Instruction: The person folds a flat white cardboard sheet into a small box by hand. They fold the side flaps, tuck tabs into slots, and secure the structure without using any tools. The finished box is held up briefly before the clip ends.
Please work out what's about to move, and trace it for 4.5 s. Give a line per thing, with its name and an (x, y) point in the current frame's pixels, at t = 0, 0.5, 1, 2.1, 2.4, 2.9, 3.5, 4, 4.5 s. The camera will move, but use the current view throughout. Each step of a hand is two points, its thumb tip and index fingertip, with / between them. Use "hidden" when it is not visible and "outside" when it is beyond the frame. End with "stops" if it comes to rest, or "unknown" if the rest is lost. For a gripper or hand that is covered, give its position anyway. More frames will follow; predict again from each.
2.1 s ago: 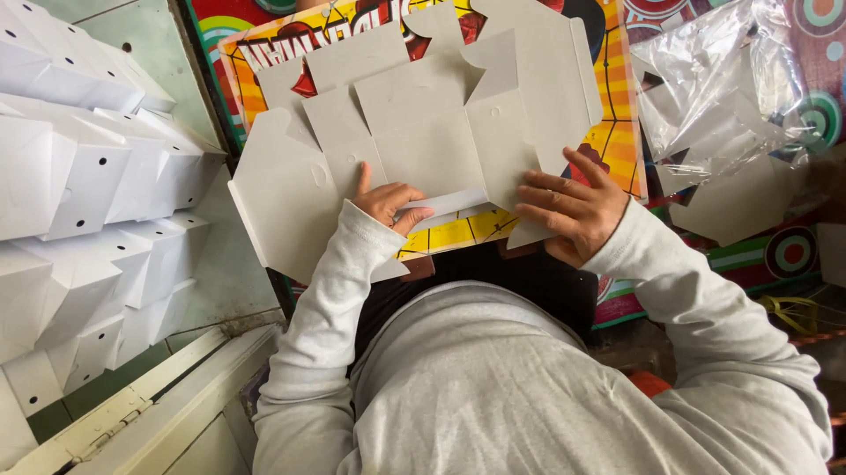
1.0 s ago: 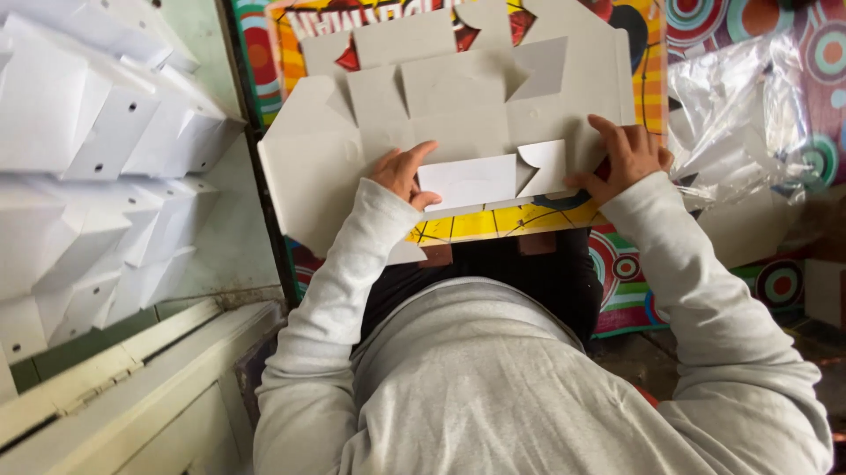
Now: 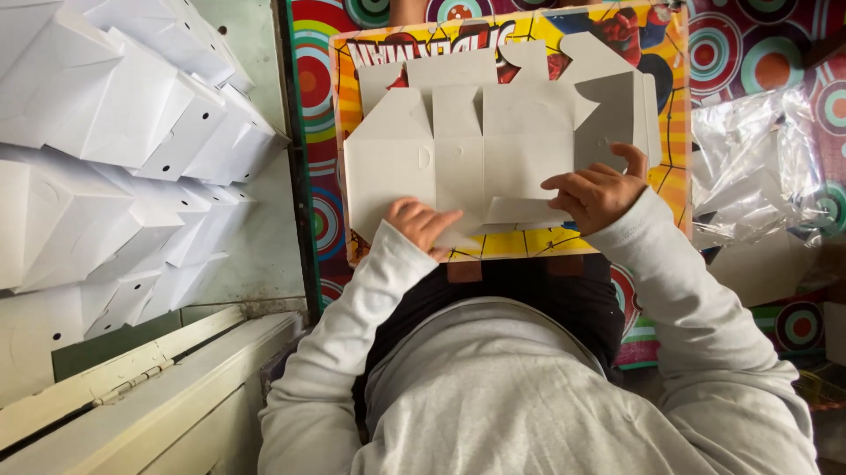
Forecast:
white cardboard box blank: (502, 152) (507, 152) (508, 150) (505, 135) (506, 129) stops
left hand: (447, 249)/(459, 216) (476, 222)/(451, 176) (449, 228)/(452, 162) (390, 253)/(403, 226) (415, 238)/(415, 220) (419, 216)/(400, 174) (393, 231)/(369, 176) (417, 213)/(366, 141) (397, 208)/(357, 167)
right hand: (544, 201)/(553, 188) (553, 150)/(550, 151) (559, 143)/(559, 152) (438, 193)/(432, 167) (448, 189)/(442, 168) (427, 216)/(431, 160) (441, 224)/(421, 146) (439, 213)/(423, 140) (440, 217)/(419, 146)

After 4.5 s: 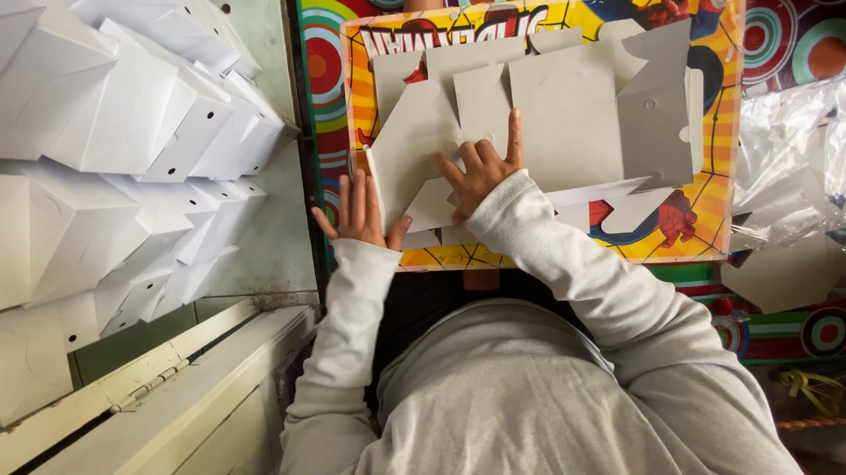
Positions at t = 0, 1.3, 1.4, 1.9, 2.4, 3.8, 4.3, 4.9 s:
white cardboard box blank: (535, 135) (553, 144) (551, 141) (543, 146) (545, 149) (547, 159) (545, 158) (552, 169)
left hand: (413, 219)/(371, 176) (556, 209)/(565, 185) (561, 205)/(570, 189) (566, 194)/(566, 187) (575, 204)/(576, 193) (598, 216)/(585, 218) (590, 222)/(581, 228) (501, 265)/(486, 248)
right hand: (457, 226)/(437, 153) (665, 195)/(673, 193) (657, 192)/(664, 194) (623, 190)/(635, 194) (629, 200)/(635, 206) (613, 230)/(628, 230) (601, 243)/(617, 220) (585, 229)/(618, 230)

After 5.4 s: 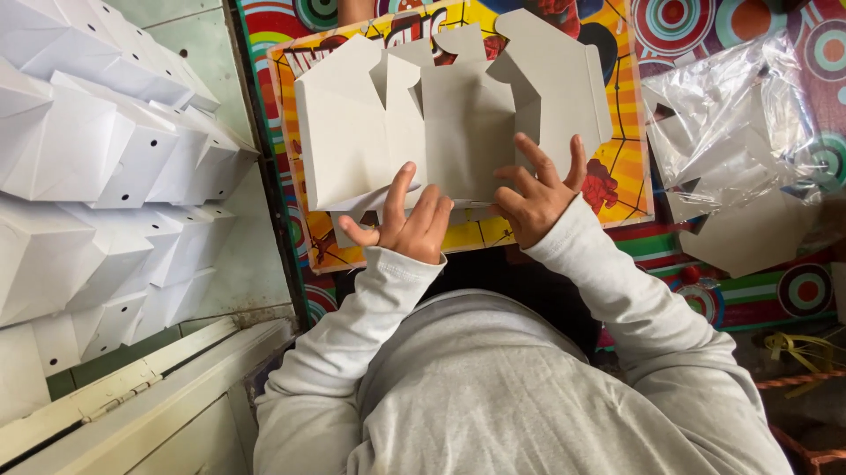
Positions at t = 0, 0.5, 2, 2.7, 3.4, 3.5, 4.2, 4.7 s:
white cardboard box blank: (456, 132) (463, 123) (459, 119) (471, 121) (462, 116) (458, 114) (462, 145) (441, 124)
left hand: (446, 194)/(440, 208) (458, 176)/(454, 192) (450, 216)/(352, 179) (435, 215)/(362, 180) (444, 204)/(361, 168) (445, 202)/(364, 164) (367, 190)/(378, 182) (378, 217)/(375, 174)
right hand: (481, 209)/(505, 201) (481, 204)/(497, 199) (440, 211)/(440, 206) (454, 194)/(457, 197) (450, 188)/(447, 200) (451, 187)/(451, 199) (494, 234)/(474, 180) (477, 212)/(495, 200)

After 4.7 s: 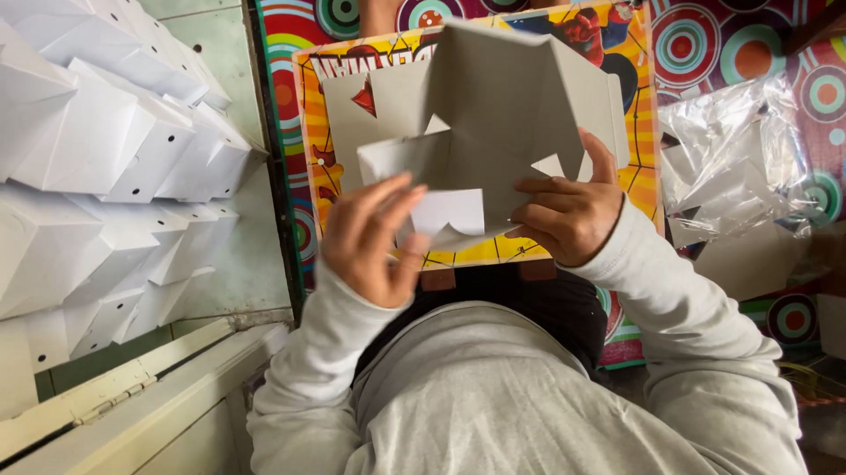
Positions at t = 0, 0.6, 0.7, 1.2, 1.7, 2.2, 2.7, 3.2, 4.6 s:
white cardboard box blank: (482, 145) (495, 145) (495, 148) (465, 152) (445, 168) (453, 165) (458, 168) (474, 165) (481, 170)
left hand: (418, 233)/(417, 190) (427, 225)/(407, 217) (393, 247)/(394, 240) (449, 257)/(455, 228) (451, 239)/(460, 240) (461, 233)/(466, 241) (473, 236)/(470, 242) (475, 232)/(474, 242) (455, 260)/(437, 271)
right hand: (507, 232)/(522, 222) (495, 218)/(523, 214) (499, 212)/(526, 209) (474, 244)/(490, 223) (508, 240)/(494, 232) (479, 223)/(486, 213) (490, 224)/(485, 226) (490, 219)/(487, 231) (493, 231)/(501, 233)

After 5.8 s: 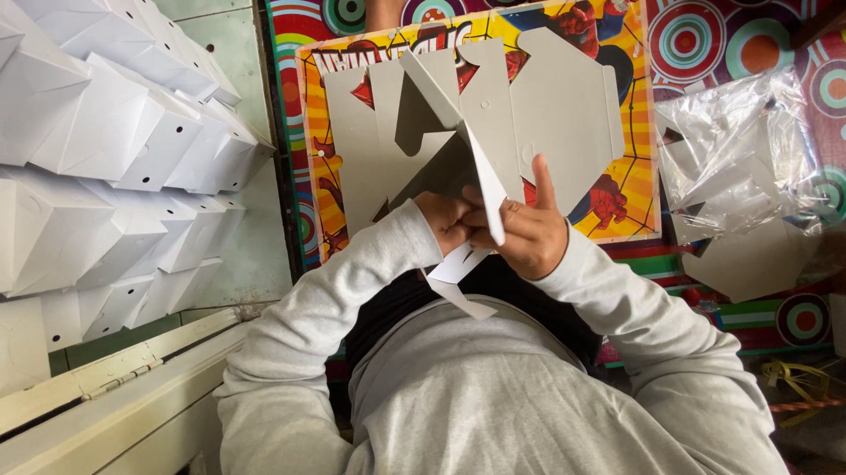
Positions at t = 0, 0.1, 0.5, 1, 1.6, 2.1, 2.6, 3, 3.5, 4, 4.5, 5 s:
white cardboard box blank: (449, 165) (463, 160) (486, 156) (503, 159) (485, 160) (489, 148) (492, 147) (491, 141) (476, 144) (473, 145) (465, 144) (461, 146)
left hand: (477, 224)/(485, 220) (477, 224)/(486, 218) (484, 226)/(492, 225) (481, 251)/(477, 230) (461, 258)/(465, 251) (463, 244)/(440, 235) (446, 222)/(426, 223) (456, 229)/(439, 233) (462, 238)/(444, 235) (453, 229)/(444, 237) (438, 220)/(434, 224) (443, 221)/(439, 228)
right hand: (481, 238)/(475, 234) (503, 230)/(495, 205) (509, 267)/(489, 211) (523, 214)/(519, 213) (502, 255)/(495, 230) (477, 219)/(483, 212) (474, 216)/(482, 206) (470, 224)/(479, 219) (467, 224)/(471, 227) (476, 216)/(473, 226) (475, 215)/(467, 219) (473, 216)/(466, 220)

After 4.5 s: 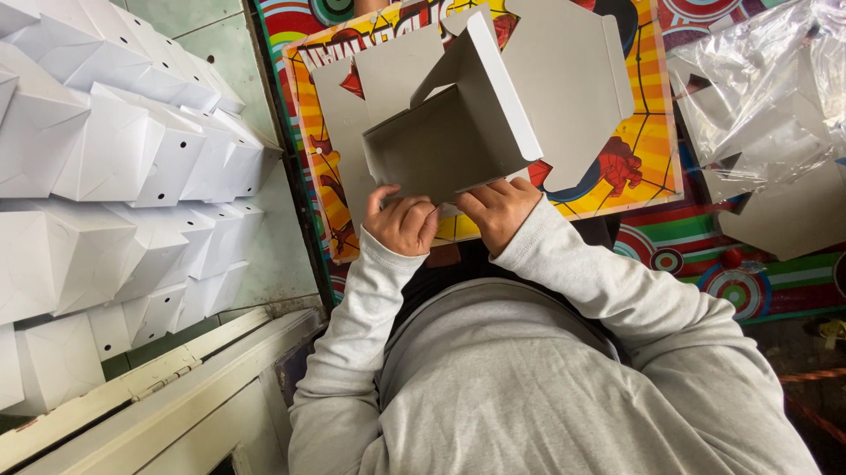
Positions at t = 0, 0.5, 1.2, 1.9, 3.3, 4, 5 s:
white cardboard box blank: (452, 125) (449, 128) (453, 122) (455, 122) (440, 170) (418, 133) (431, 151)
left hand: (433, 207)/(429, 211) (437, 207)/(435, 215) (442, 203)/(430, 206) (448, 202)/(439, 206) (416, 228)/(350, 140) (452, 208)/(362, 168) (406, 193)/(355, 151)
right hand: (470, 198)/(463, 203) (470, 198)/(463, 203) (470, 198)/(463, 199) (475, 195)/(459, 191) (482, 200)/(480, 183) (445, 172)/(458, 173) (432, 190)/(444, 185)

